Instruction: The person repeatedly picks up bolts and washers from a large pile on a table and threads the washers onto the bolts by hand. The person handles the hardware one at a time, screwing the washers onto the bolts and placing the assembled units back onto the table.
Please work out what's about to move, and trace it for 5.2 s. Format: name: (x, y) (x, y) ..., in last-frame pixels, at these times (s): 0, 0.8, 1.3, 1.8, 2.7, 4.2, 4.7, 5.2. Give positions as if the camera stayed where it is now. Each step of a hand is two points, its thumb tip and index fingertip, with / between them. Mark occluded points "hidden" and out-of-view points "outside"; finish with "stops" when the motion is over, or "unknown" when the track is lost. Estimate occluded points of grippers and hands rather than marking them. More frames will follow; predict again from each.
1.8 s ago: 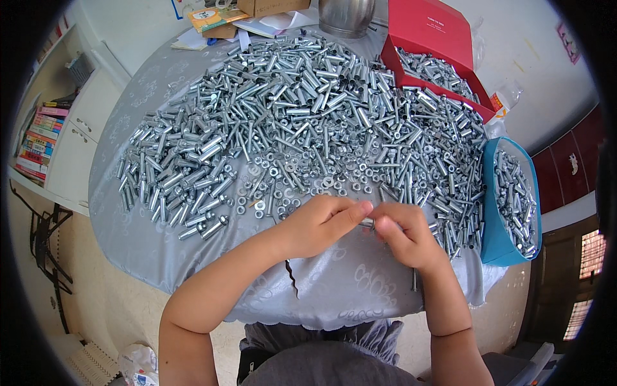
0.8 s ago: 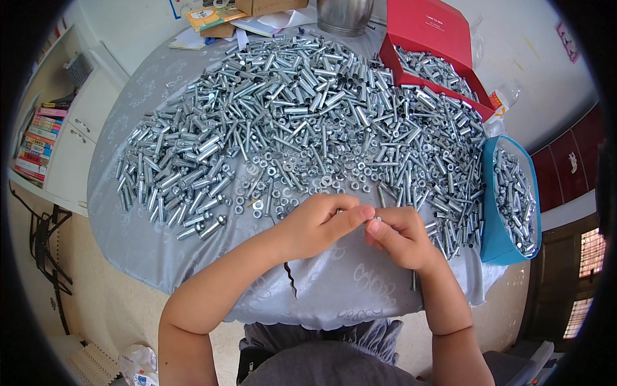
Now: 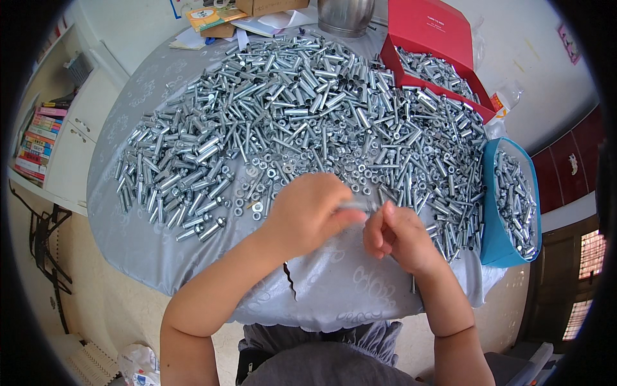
silver sleeve anchor bolt: hidden hidden hidden hidden (395, 181) (377, 208) (367, 224) (352, 182)
left hand: (360, 219)/(340, 208) (194, 101)/(219, 108) (278, 144)/(287, 138) (289, 157)/(287, 153) (295, 150)/(288, 146) (362, 205)/(364, 189) (370, 229)/(354, 237) (336, 167)/(326, 212)
right hand: (386, 202)/(381, 243) (386, 195)/(383, 216) (388, 187)/(386, 203) (361, 141)/(366, 130) (399, 195)/(408, 178) (370, 215)/(374, 201) (363, 235)/(371, 228) (369, 215)/(385, 177)

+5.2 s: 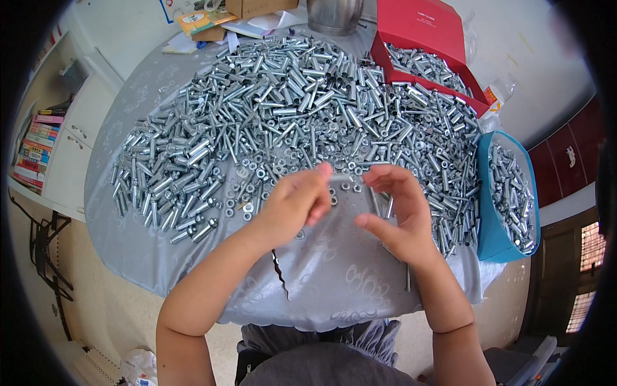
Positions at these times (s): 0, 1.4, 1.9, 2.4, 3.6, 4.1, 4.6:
silver sleeve anchor bolt: (341, 179) (312, 152) hidden hidden (350, 194) (349, 190) (339, 182)
small silver nut: hidden hidden hidden hidden (369, 195) (367, 191) (362, 180)
left hand: (324, 166)/(316, 211) (290, 142)/(293, 184) unknown
right hand: (359, 213)/(375, 174) (366, 195)/(358, 180) (368, 196)/(368, 183) (368, 196)/(370, 188) (378, 190)/(371, 185) (369, 192)/(370, 191) (365, 200)/(368, 189)

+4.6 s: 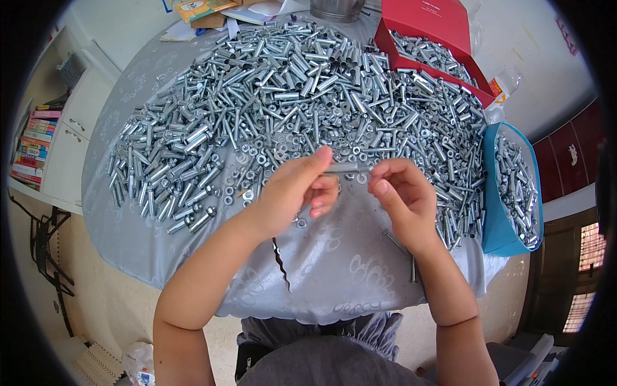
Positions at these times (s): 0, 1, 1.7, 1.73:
silver sleeve anchor bolt: (343, 168) (277, 109) (263, 103) (263, 102)
small silver nut: (367, 167) (290, 98) (279, 88) (279, 88)
left hand: (322, 141)/(309, 191) (261, 103)/(257, 145) (250, 97)/(247, 137) (249, 97)/(246, 137)
right hand: (371, 188)/(373, 176) (343, 201)/(336, 174) (322, 198)/(308, 173) (320, 196)/(306, 172)

